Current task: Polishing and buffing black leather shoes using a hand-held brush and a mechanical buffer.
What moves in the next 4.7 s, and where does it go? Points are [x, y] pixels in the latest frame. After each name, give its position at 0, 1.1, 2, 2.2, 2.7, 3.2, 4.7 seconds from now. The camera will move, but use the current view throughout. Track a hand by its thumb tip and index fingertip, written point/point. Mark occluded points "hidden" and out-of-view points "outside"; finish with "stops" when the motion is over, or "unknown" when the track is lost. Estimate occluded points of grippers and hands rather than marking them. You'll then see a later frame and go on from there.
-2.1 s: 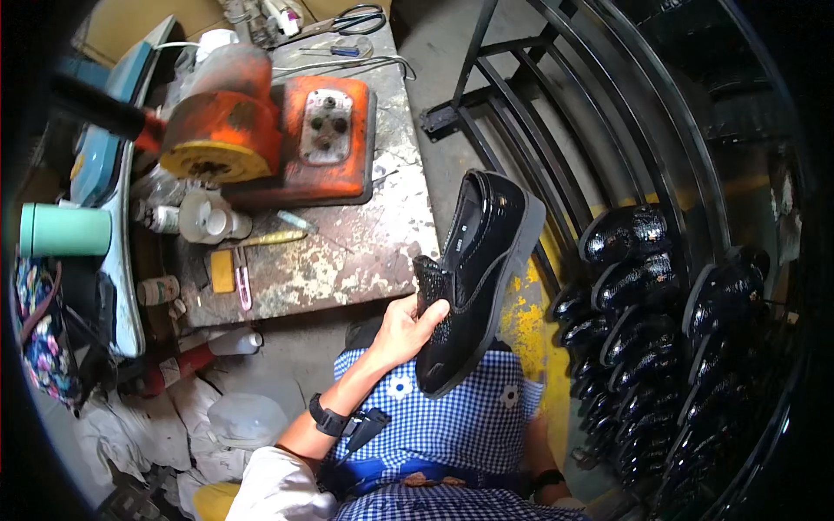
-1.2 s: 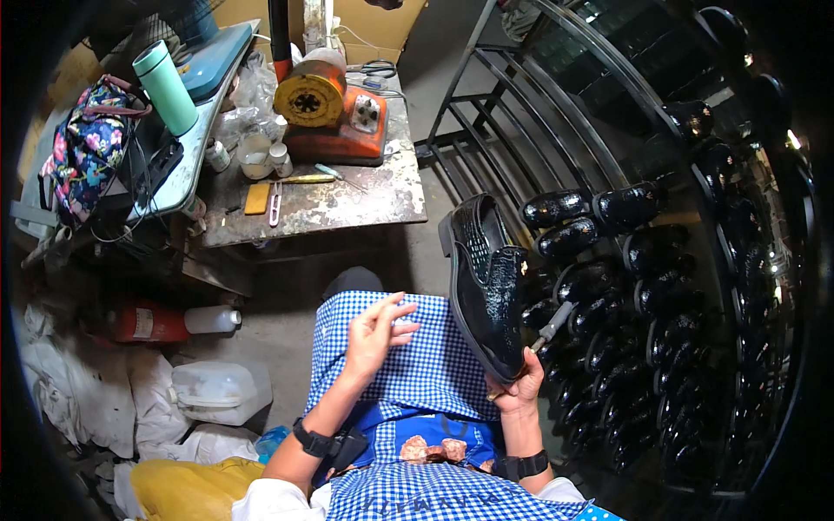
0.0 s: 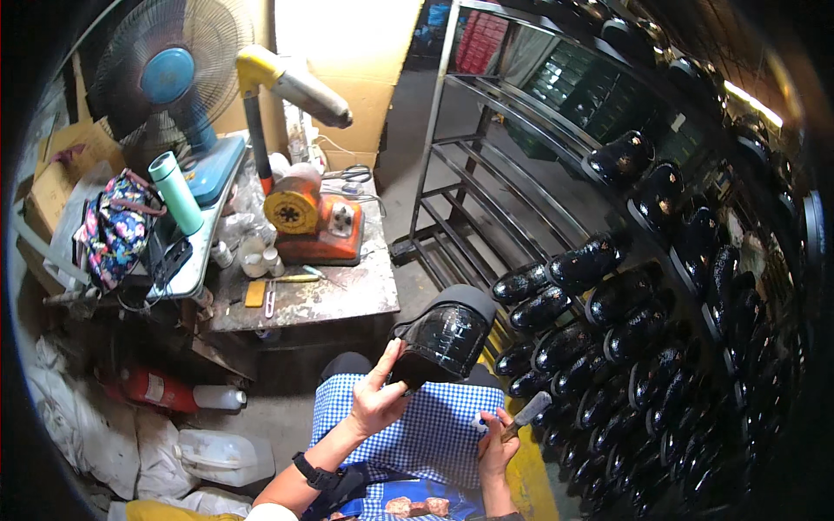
black leather loafer: [443, 336] [543, 214] stops
black leather loafer: [586, 262] [585, 268] [403, 297] [394, 267] [366, 183] [364, 162] [571, 241]
gray-tipped brush with wooden handle: [526, 415] [511, 439] [456, 323] [447, 282] [406, 190] [399, 168] [597, 294]
left hand: [404, 390]/[405, 386] [599, 264]/[598, 238] [381, 308]/[370, 285] [361, 343]/[366, 335] [376, 370]/[377, 363] unknown
right hand: [496, 420]/[497, 412] [483, 431]/[482, 425] [416, 352]/[436, 321] [429, 303]/[414, 300] [396, 197]/[386, 200] [387, 172]/[383, 178] [570, 296]/[580, 296]

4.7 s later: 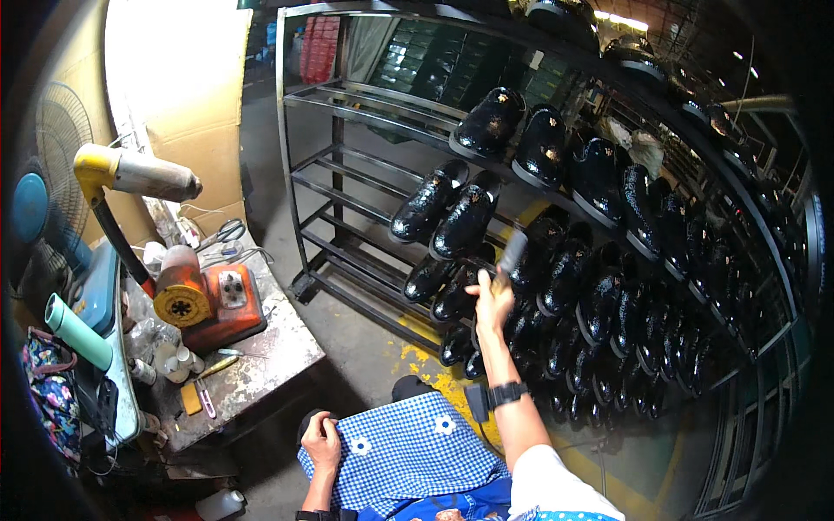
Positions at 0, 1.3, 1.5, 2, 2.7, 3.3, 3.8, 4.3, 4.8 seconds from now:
black leather loafer: [537, 251] [447, 365] [416, 387] [329, 401] [287, 286] [234, 230] [242, 227] [334, 323] [361, 369]
gray-tipped brush with wooden handle: [509, 258] [521, 323] [488, 347] [420, 349] [358, 287] [287, 220] [294, 228] [404, 330] [468, 360]
left hand: [323, 419]/[327, 415] [330, 423]/[333, 418] [334, 416]/[337, 407] [299, 401]/[329, 383] [321, 404]/[320, 391] [340, 408]/[338, 399] [343, 404]/[342, 396] [328, 398]/[329, 390] [328, 391]/[319, 383]
right hand: [483, 272]/[494, 266] [485, 370]/[486, 357] [456, 396]/[455, 382] [406, 385]/[397, 375] [345, 305]/[338, 320] [266, 236]/[268, 248] [282, 237]/[267, 250] [410, 345]/[380, 363] [456, 396]/[435, 390]

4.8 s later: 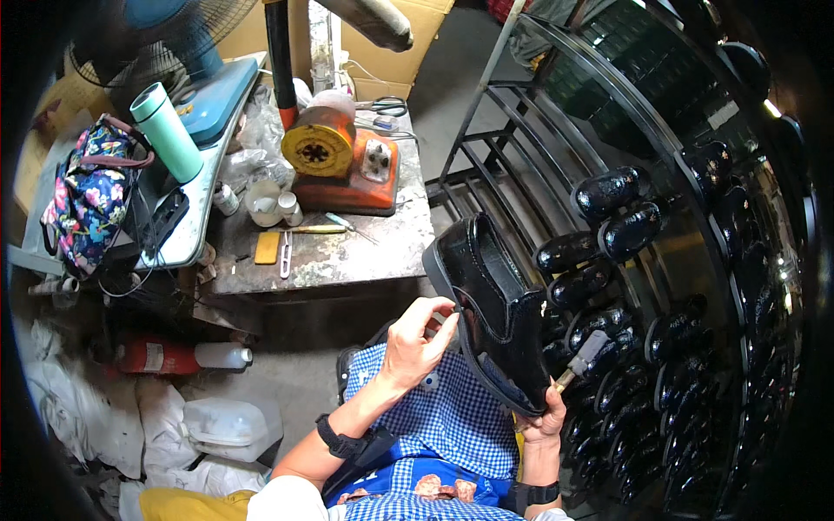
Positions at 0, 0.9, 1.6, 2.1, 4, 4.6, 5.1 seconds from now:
black leather loafer: [493, 313] [478, 323] [485, 311] [463, 324] [468, 354] [476, 340] [522, 317]
gray-tipped brush with wooden handle: [581, 359] [589, 373] [557, 365] [540, 366] [490, 373] [531, 373] [545, 391]
left hand: [454, 319]/[450, 306] [434, 323]/[431, 317] [405, 336]/[406, 339] [438, 315]/[439, 311] [475, 384]/[436, 326] [458, 361]/[466, 338] [491, 359]/[464, 296]
right hand: [553, 386]/[533, 368] [536, 406]/[526, 363] [541, 384]/[515, 377] [526, 395]/[502, 388] [511, 390]/[517, 371] [515, 399]/[493, 395] [502, 401]/[523, 388]

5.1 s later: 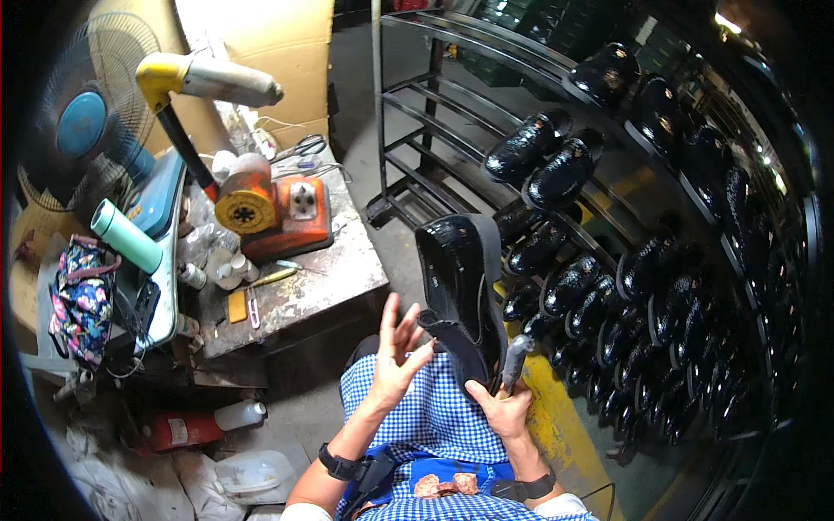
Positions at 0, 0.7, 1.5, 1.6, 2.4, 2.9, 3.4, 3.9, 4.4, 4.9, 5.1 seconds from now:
black leather loafer: [464, 300] [496, 341] [519, 353] [519, 354] [578, 257] [604, 214] stops
black leather loafer: [646, 266] [646, 266] [646, 266] [646, 266] [646, 266] [644, 271] [613, 302] [541, 283] [507, 292] [462, 272] [413, 223]
gray-tipped brush with wooden handle: [513, 365] [579, 306] [541, 290] [557, 288] [568, 369] [574, 381] [573, 390] [556, 376] [542, 356] [533, 316] [491, 243]
left hand: [430, 348]/[392, 297] [478, 366]/[466, 357] [508, 387]/[503, 376] [506, 385]/[499, 376] [574, 251]/[569, 234] [653, 263]/[651, 224] [585, 333]/[583, 289] [504, 356]/[489, 335] [495, 352]/[473, 323] [422, 314]/[405, 287] [420, 347]/[421, 339]
right hand: [470, 386]/[490, 368] [532, 332]/[537, 327] [546, 330]/[556, 335] [547, 329]/[553, 338] [540, 377]/[534, 383] [552, 385]/[543, 391] [550, 391]/[547, 391] [520, 380]/[529, 365] [509, 376]/[514, 369] [483, 335]/[496, 303] [446, 271]/[450, 249]

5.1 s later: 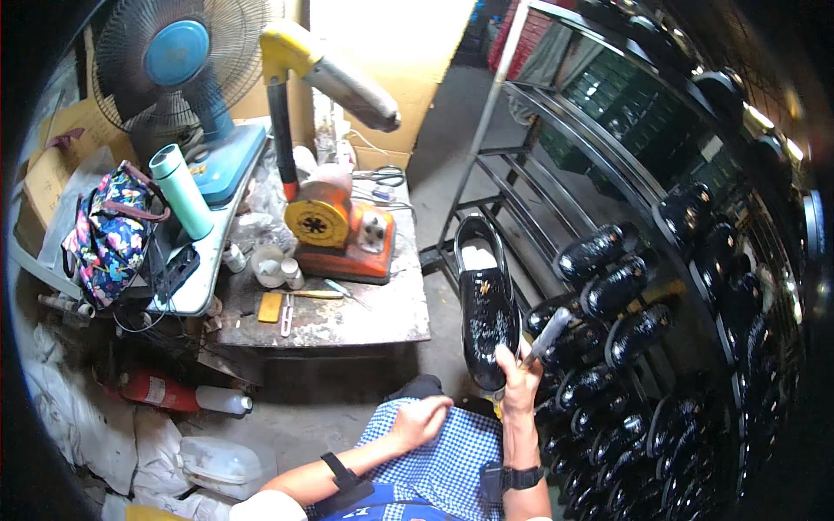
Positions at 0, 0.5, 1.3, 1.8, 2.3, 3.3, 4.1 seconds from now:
black leather loafer: [486, 300] [427, 215] [581, 365] [659, 375] [659, 363] stops
black leather loafer: [675, 421] [675, 421] [675, 421] [675, 421] [674, 414] [536, 418] [475, 432]
gray-tipped brush with wooden handle: [546, 337] [498, 233] [598, 471] [668, 401] [672, 452] [600, 467] [552, 476]
left hand: [445, 409]/[448, 402] [454, 412]/[454, 405] [434, 405]/[440, 401] [434, 404]/[440, 401] [429, 400]/[435, 397] [456, 371]/[454, 361] [412, 359]/[431, 369]
right hand: [500, 351]/[507, 331] [457, 248]/[455, 250] [558, 443]/[590, 412] [650, 393]/[648, 398] [665, 439]/[662, 441] [569, 481]/[560, 452] [509, 495]/[524, 457]

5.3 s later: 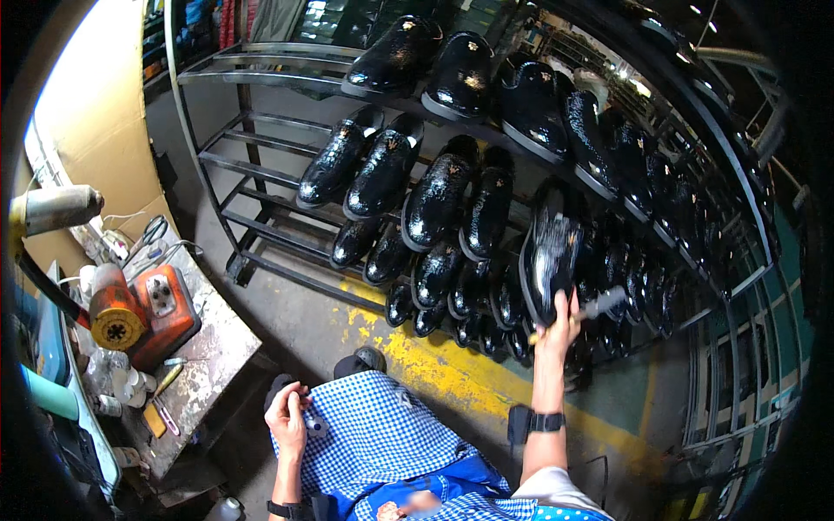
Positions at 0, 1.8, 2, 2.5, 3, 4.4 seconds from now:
black leather loafer: [551, 254] [531, 236] stops
black leather loafer: [609, 260] [358, 363] [327, 378] [334, 398] [341, 399] [288, 389]
gray-tipped brush with wooden handle: [596, 307] [463, 370] [432, 367] [338, 382] [352, 398] [379, 376]
left hand: [293, 393]/[297, 384] [372, 396]/[335, 362] [350, 391]/[307, 365] [350, 407]/[293, 383] [354, 411]/[298, 381] [285, 391]/[286, 375]
right hand: [560, 294]/[571, 283] [459, 389]/[437, 397] [437, 384]/[419, 382] [377, 390]/[359, 376] [385, 403]/[365, 388] [388, 394]/[372, 396]

